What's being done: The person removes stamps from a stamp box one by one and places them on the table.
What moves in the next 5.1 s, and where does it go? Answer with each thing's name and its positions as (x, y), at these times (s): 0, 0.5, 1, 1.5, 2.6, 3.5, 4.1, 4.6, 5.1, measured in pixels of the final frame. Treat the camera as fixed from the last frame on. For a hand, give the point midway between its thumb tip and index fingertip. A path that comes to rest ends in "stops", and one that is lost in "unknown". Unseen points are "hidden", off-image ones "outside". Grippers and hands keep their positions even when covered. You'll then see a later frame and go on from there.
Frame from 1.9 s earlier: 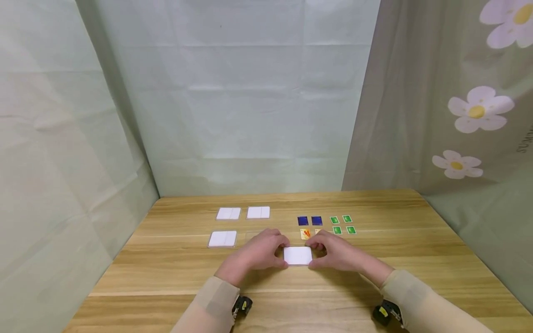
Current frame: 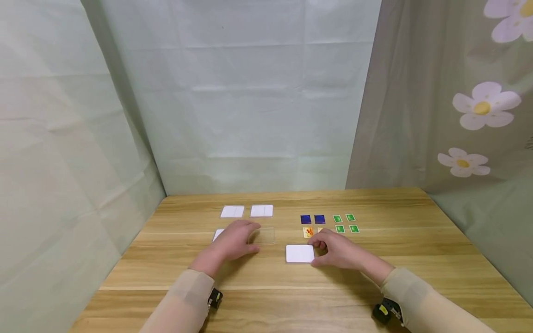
clear plastic box lid: hidden (263, 236) (266, 237) (282, 241) (299, 250) stops

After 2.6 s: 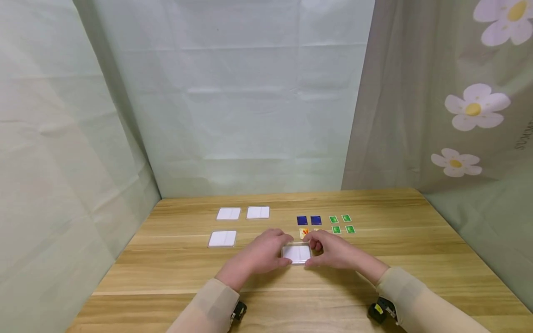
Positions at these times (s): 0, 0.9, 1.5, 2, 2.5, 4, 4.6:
white stamp box base: (297, 255) (297, 255) (296, 256) (295, 255) (295, 255) (275, 250) (262, 245)
clear plastic box lid: (296, 252) (297, 253) (296, 254) (295, 254) (295, 255) (275, 249) (262, 244)
left hand: (283, 253) (284, 257) (283, 257) (282, 256) (281, 257) (259, 251) (247, 245)
right hand: (295, 256) (296, 259) (296, 260) (295, 259) (294, 258) (275, 255) (261, 246)

